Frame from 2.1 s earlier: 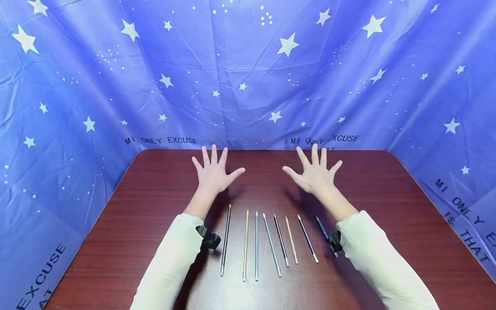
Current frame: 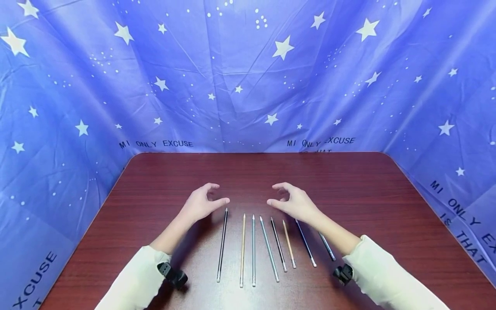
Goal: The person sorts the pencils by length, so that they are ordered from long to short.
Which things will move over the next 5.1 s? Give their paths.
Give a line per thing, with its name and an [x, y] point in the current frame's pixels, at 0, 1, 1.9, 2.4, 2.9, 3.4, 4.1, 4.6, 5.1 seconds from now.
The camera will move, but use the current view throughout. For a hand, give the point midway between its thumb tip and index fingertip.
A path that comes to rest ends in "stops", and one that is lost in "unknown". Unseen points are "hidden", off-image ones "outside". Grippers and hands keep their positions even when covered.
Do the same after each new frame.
left hand: [226, 194] [232, 214] stops
right hand: [274, 195] [250, 224] [245, 227] stops

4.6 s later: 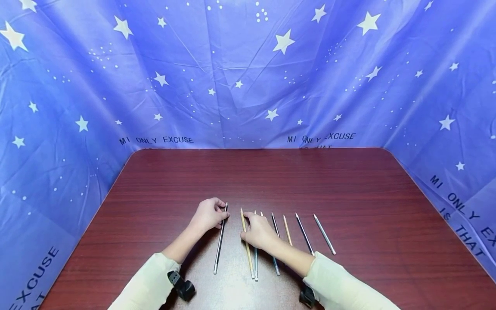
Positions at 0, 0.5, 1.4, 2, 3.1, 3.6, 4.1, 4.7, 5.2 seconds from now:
long black pencil: [221, 239] [221, 237] [224, 230] [233, 222] [234, 213] [233, 203] [235, 197] [230, 187] [227, 187]
long yellow pencil: [247, 244] [246, 240] [247, 228] [256, 219] [257, 217] stops
left hand: [230, 213] [229, 211] [230, 203] [236, 192] [237, 184] [235, 176] [237, 170] [232, 163] [230, 165]
right hand: [246, 225] [244, 223] [246, 212] [255, 203] [256, 200] stops

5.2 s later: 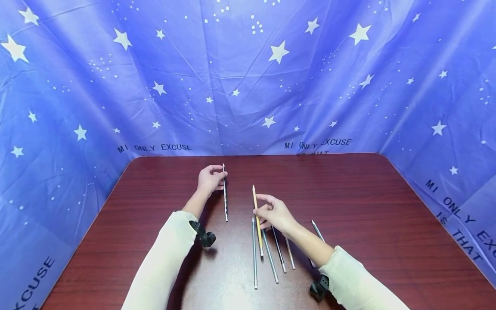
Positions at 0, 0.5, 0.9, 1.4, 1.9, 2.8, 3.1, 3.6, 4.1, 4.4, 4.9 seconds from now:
long yellow pencil: [258, 222] [259, 221] [259, 219] [257, 211] [251, 205] [239, 199] [236, 197] stops
right hand: [258, 205] [260, 205] [259, 203] [258, 195] [253, 189] [239, 183] [237, 183] [236, 181] [235, 182] [234, 184] [233, 187]

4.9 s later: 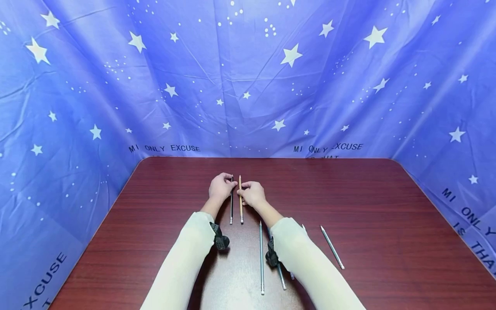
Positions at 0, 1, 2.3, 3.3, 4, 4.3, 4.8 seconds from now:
left hand: [237, 179] [237, 179] [235, 178] [251, 191] [262, 216] [266, 227] [268, 232]
right hand: [242, 189] [240, 189] [249, 185] [260, 195] [269, 217] [270, 227] [272, 233]

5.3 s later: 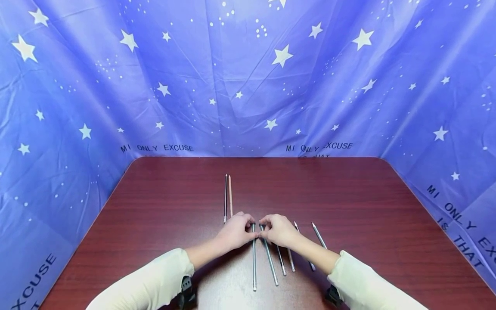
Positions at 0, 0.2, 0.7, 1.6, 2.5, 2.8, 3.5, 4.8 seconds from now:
long light blue pencil: [254, 255] [254, 255] [254, 254] [248, 251] [246, 248] [245, 247] [250, 242] [252, 237]
teal striped pencil: [269, 253] [269, 253] [269, 253] [268, 252] [268, 250] [266, 248] [267, 242] [266, 237]
left hand: [259, 231] [259, 231] [258, 229] [257, 226] [253, 224] [252, 223] [253, 217] [252, 212]
right hand: [262, 230] [263, 230] [263, 231] [265, 231] [263, 231] [263, 230] [265, 223] [265, 217]

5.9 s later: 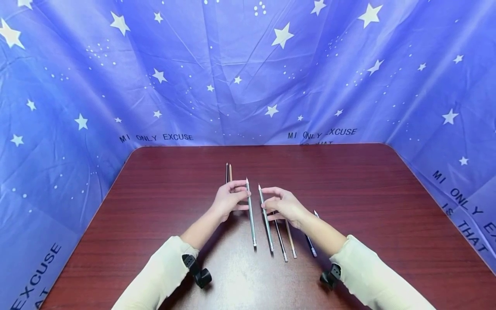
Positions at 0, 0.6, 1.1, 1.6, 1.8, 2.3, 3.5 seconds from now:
long light blue pencil: [251, 214] [243, 198] [241, 188] [238, 186] [238, 184] [240, 185] [242, 187]
left hand: [252, 188] [242, 174] [242, 167] [240, 165] [239, 165] [242, 168] [244, 170]

